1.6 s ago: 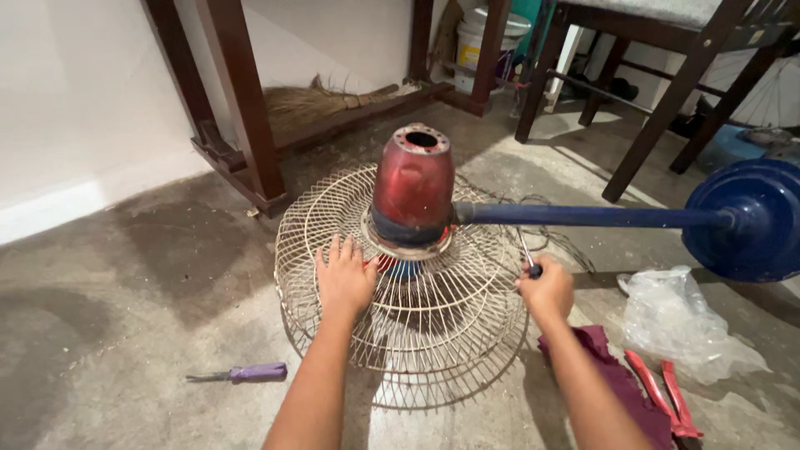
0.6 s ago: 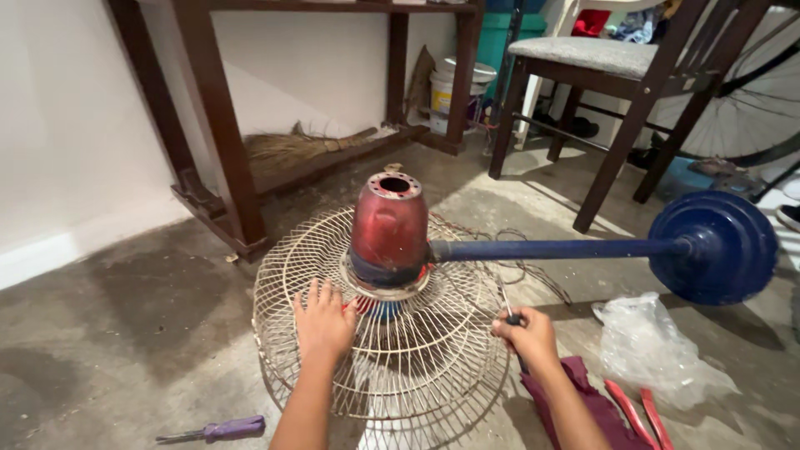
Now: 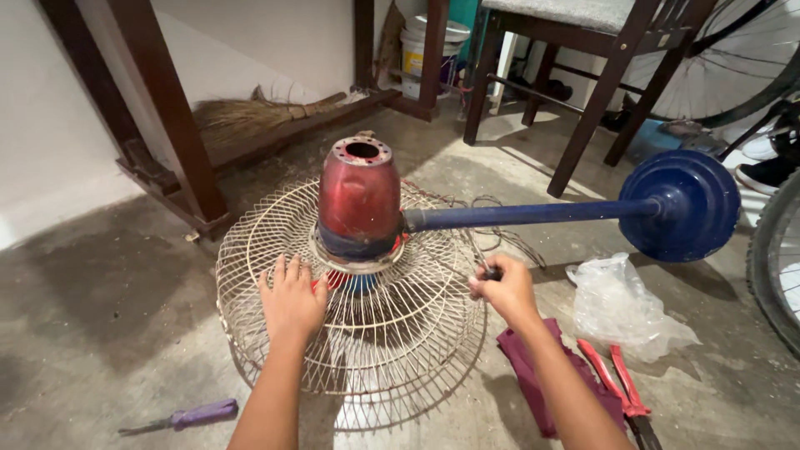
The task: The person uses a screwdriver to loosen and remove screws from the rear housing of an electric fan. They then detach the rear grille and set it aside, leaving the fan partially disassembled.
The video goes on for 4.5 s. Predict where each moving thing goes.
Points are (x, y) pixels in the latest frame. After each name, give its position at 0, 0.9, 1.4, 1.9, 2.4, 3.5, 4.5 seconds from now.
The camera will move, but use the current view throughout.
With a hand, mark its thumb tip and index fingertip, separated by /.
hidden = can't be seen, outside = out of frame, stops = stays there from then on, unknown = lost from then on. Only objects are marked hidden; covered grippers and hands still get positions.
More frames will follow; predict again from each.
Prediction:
black-handled screwdriver: (490, 270) (425, 107) (425, 177) (430, 239) (388, 298) (386, 299) (372, 296)
left hand: (323, 278)/(304, 261) (318, 266)/(301, 262) (311, 255)/(289, 237) (309, 260)/(290, 240) (309, 275)/(295, 258) stops
right hand: (471, 280)/(479, 275) (438, 130)/(439, 119) (421, 172)/(430, 170) (411, 237)/(417, 242) (374, 307)/(384, 278) (378, 305)/(389, 288) (363, 292)/(369, 266)

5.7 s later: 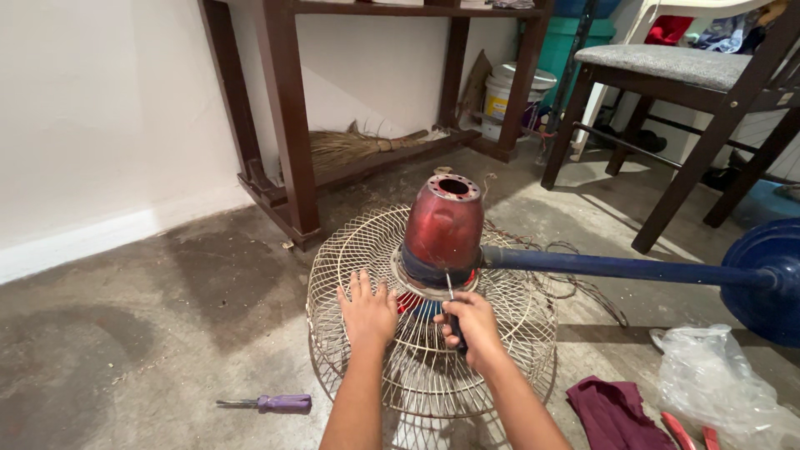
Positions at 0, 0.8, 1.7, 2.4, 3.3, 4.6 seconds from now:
black-handled screwdriver: (454, 316) (455, 291) (461, 305) (461, 303) (457, 294) (456, 303)
left hand: (393, 289)/(381, 276) (392, 289)/(379, 276) (393, 288)/(380, 275) (393, 288)/(380, 275) (393, 289)/(380, 276) (452, 284)/(450, 300)
right hand: (449, 305)/(451, 297) (447, 297)/(451, 310) (458, 309)/(463, 294) (459, 306)/(465, 292) (458, 303)/(467, 291) (452, 318)/(465, 310)

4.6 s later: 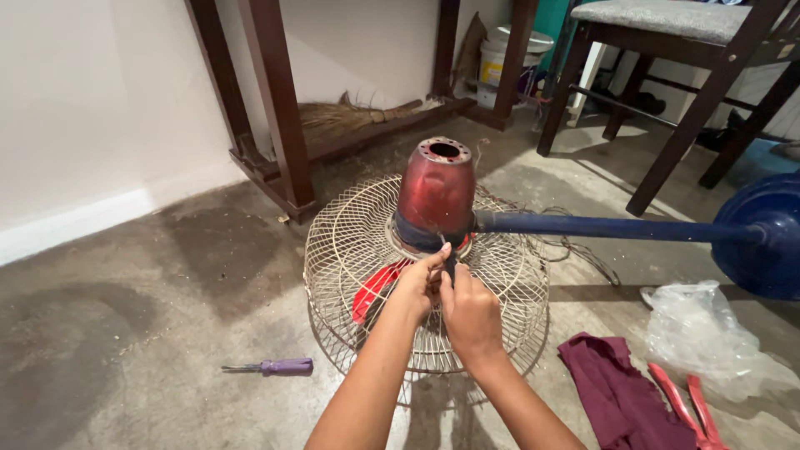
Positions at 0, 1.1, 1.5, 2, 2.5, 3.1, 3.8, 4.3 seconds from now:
left hand: (446, 247)/(445, 263) (441, 253)/(458, 262) (445, 257)/(467, 268) (441, 257)/(456, 268) (442, 254)/(459, 264) (449, 251)/(448, 261) (442, 260)/(449, 264) (438, 264)/(454, 268)
right hand: (444, 277)/(458, 269) (443, 286)/(452, 265) (443, 287)/(448, 269) (441, 285)/(448, 269) (444, 282)/(452, 269) (459, 271)/(468, 253) (453, 283)/(460, 262) (441, 278)/(459, 272)

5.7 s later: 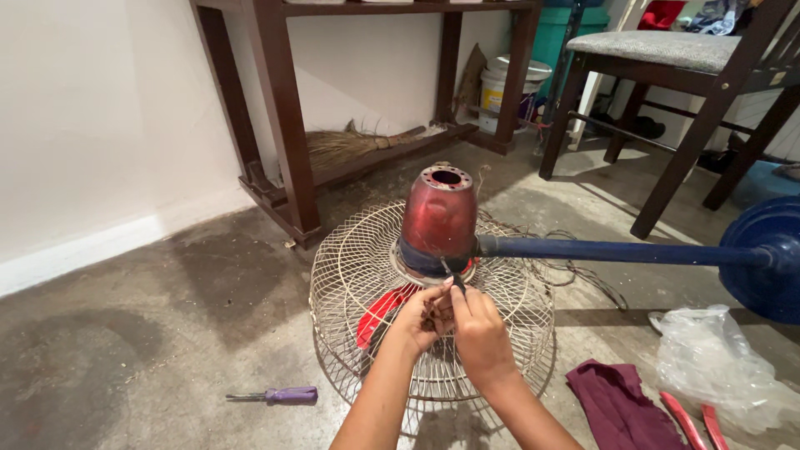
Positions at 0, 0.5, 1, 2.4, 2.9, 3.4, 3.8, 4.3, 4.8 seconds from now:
right hand: (460, 316)/(457, 287) (463, 294)/(466, 303) (453, 298)/(471, 277) (451, 307)/(459, 287) (451, 306)/(459, 287) (451, 307)/(459, 288) (450, 306)/(458, 286) (443, 307)/(456, 290) (472, 286)/(458, 297)

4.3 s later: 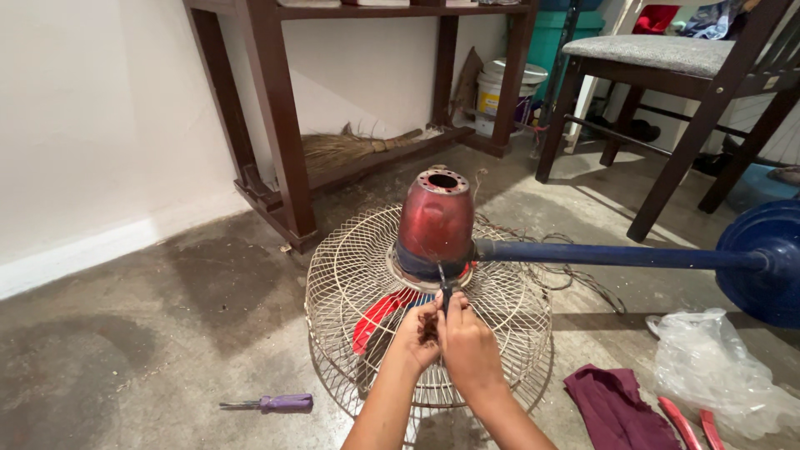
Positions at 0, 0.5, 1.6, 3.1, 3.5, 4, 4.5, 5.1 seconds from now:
black-handled screwdriver: (445, 294) (458, 295) (471, 295) (451, 306) (450, 306) (451, 306) (451, 307) (447, 285)
left hand: (440, 293)/(456, 295) (449, 296)/(455, 306) (460, 299)/(464, 305) (449, 292)/(455, 301) (449, 291)/(457, 300) (448, 291)/(456, 300) (449, 292)/(461, 300) (433, 286)/(443, 300)
right hand: (441, 316)/(455, 299) (470, 294)/(456, 305) (490, 299)/(479, 305) (448, 319)/(461, 300) (447, 320)/(461, 300) (446, 318)/(460, 298) (446, 319)/(461, 298) (452, 308)/(459, 305)

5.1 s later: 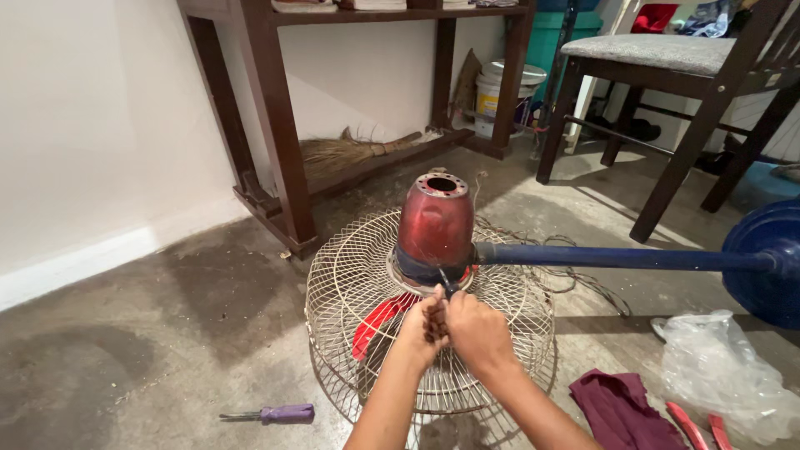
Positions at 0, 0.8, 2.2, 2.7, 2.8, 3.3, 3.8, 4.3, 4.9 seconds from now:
black-handled screwdriver: (449, 288) (457, 311) (459, 297) (458, 297) (458, 297) (461, 289) (461, 298) (448, 296) (447, 289)
left hand: (435, 288)/(445, 302) (448, 297)/(451, 303) (446, 299)/(454, 295) (446, 295)/(452, 295) (447, 294)/(452, 294) (575, 312)/(568, 294) (460, 382)/(439, 327) (418, 301)/(391, 268) (415, 310)/(383, 287)
right hand: (454, 310)/(460, 307) (450, 314)/(457, 304) (457, 326)/(455, 297) (457, 325)/(454, 295) (455, 322)/(452, 295) (465, 320)/(464, 293) (466, 325)/(458, 296) (447, 311)/(454, 293) (448, 302)/(460, 292)

